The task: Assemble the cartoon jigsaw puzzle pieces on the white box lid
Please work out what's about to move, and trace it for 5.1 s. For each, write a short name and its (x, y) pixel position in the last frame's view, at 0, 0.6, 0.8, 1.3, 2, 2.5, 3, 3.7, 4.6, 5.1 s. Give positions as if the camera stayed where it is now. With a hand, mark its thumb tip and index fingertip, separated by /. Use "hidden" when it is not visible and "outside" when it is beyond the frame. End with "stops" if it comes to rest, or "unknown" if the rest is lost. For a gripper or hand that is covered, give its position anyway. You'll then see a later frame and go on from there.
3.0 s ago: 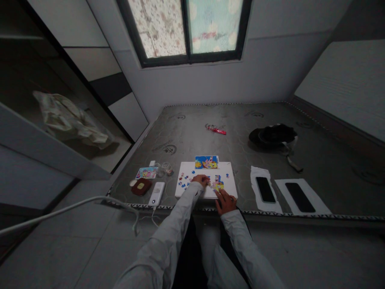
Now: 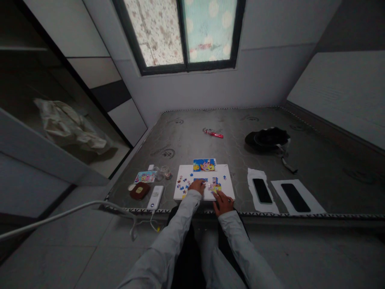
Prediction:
left hand: (204, 185)/(206, 182) (209, 187)/(210, 183) (210, 187)/(210, 184) (208, 184)/(209, 182) (209, 190)/(208, 190) (208, 190)/(209, 189) (209, 191)/(207, 189) (209, 191)/(206, 188) (208, 193)/(208, 192) (210, 195)/(210, 193)

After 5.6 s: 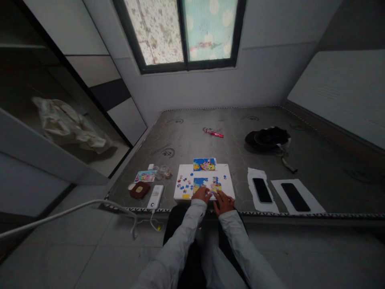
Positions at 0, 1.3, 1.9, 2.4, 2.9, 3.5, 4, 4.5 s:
small pink and yellow jigsaw piece: hidden hidden hidden (215, 191) (209, 200) (207, 216) (207, 222) (206, 226)
left hand: (210, 194)/(209, 192) (209, 190)/(209, 190) (200, 200)/(201, 198) (195, 211)/(198, 210) (197, 210)/(200, 208) (201, 224)/(206, 217) (202, 225)/(204, 220) (202, 229)/(204, 223)
right hand: (215, 201)/(214, 193) (215, 201)/(214, 192) (215, 202)/(214, 192) (221, 195)/(215, 191) (212, 199)/(208, 200) (209, 217)/(207, 216) (208, 222)/(208, 219) (208, 229)/(207, 224)

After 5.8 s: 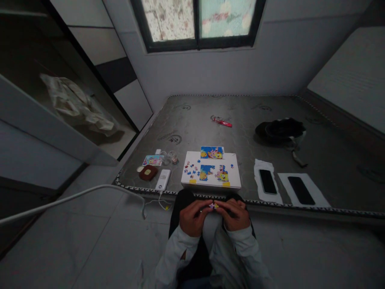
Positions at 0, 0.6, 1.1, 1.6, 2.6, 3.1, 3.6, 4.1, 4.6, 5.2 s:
left hand: (211, 208)/(213, 203) (212, 210)/(213, 206) (210, 208)/(213, 204) (206, 200)/(210, 193) (208, 191)/(205, 181) (208, 191)/(205, 180) (207, 191)/(205, 180) (216, 206)/(218, 200) (213, 210)/(214, 206) (213, 208)/(216, 203)
right hand: (216, 207)/(213, 202) (216, 208)/(214, 204) (215, 208)/(213, 204) (215, 208)/(216, 205) stops

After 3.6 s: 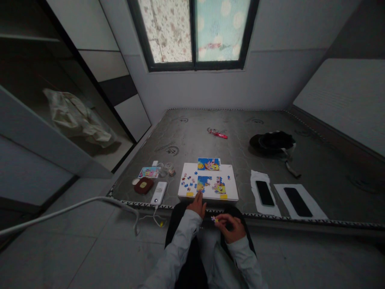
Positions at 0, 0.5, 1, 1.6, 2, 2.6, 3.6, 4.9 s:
small pink and yellow jigsaw piece: (214, 218) (217, 220) (213, 222) (214, 222) (215, 216) (214, 185) (213, 183) hidden
left hand: (205, 204)/(202, 193) (214, 221)/(216, 215) (211, 225)/(212, 220) (210, 223)/(213, 218) (212, 213)/(213, 210) (212, 185)/(212, 184) (212, 184)/(212, 184) (214, 180)/(214, 181)
right hand: (215, 221)/(216, 220) (217, 222)/(218, 221) (215, 223)/(214, 221) (215, 224)/(216, 222) (217, 219)/(218, 216) (220, 201)/(219, 194) (216, 202)/(217, 191) (215, 202)/(217, 191)

